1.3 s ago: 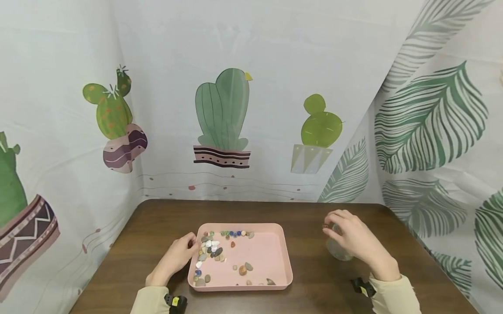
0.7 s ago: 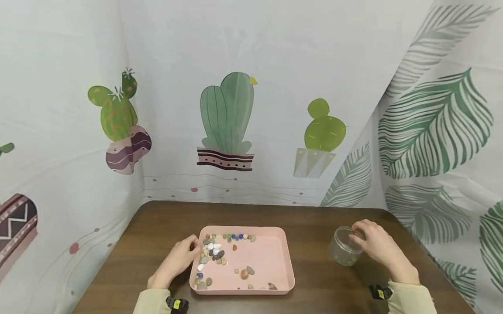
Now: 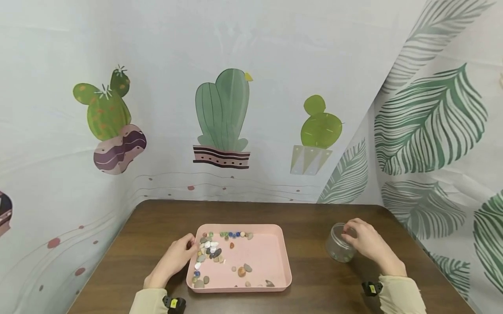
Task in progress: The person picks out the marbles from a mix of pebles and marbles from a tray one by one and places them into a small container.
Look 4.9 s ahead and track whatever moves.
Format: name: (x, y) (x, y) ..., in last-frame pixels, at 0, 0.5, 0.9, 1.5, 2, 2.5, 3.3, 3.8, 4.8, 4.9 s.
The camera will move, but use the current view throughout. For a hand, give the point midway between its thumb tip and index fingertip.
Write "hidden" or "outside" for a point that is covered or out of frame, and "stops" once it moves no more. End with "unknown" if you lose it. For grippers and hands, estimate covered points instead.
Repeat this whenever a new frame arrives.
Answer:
green glass marble: (343, 231) (343, 232) (342, 232) (348, 257) hidden hidden hidden hidden hidden hidden
right hand: (346, 236) (346, 236) (344, 235) (344, 230) (328, 233) (304, 242) (246, 252) (216, 261) (203, 278) (203, 278)

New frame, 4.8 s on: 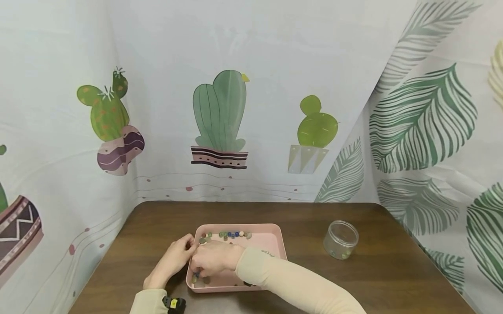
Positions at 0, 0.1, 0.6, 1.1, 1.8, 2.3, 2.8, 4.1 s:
blue glass marble: (197, 274) (197, 273) (206, 262) (232, 250) (279, 234) (316, 219) (342, 220) hidden
right hand: (203, 277) (203, 277) (208, 265) (234, 253) (281, 237) (319, 222) (345, 223) (339, 237)

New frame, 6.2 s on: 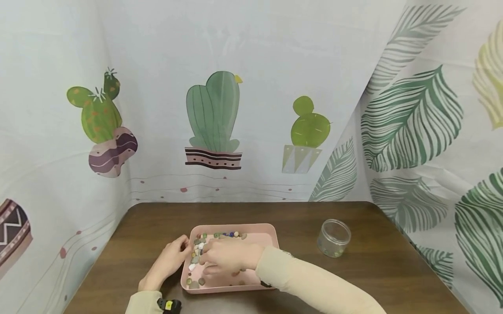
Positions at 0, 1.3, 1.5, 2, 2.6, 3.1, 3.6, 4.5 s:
pale yellow-green marble: (189, 281) (189, 278) (191, 274) (204, 256) (243, 240) (285, 225) (317, 220) (336, 227)
right hand: (206, 272) (192, 285) (194, 281) (212, 262) (246, 245) (287, 230) (320, 223) (338, 230)

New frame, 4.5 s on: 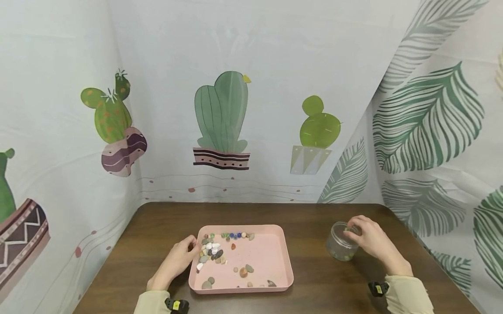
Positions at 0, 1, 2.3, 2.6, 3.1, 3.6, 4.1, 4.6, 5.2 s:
right hand: (349, 233) (345, 233) (349, 226) (344, 217) (310, 213) (269, 224) (249, 236) (240, 238) (239, 240)

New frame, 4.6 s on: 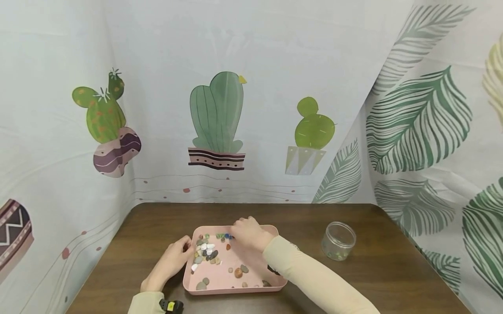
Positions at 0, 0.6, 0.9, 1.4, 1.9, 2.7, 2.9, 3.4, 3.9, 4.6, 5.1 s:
bright blue marble: (230, 236) (230, 237) (233, 237) (245, 234) (265, 230) (318, 220) (328, 220) (343, 224) (343, 228) hidden hidden
right hand: (235, 238) (234, 241) (237, 243) (246, 236) (266, 233) (322, 221) (332, 221) (346, 227) (345, 233) (340, 235) (339, 236)

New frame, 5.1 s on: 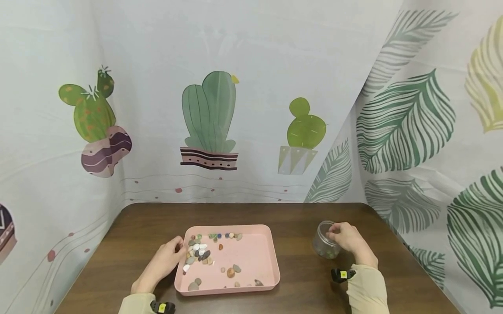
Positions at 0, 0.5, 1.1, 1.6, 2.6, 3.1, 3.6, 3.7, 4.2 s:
dark blue marble: (227, 235) (227, 235) (227, 235) (227, 235) (227, 235) (227, 235) (230, 235) (231, 235) (240, 235)
right hand: (331, 235) (331, 231) (326, 221) (290, 226) (235, 236) (231, 238) (233, 240) (233, 240) (242, 238)

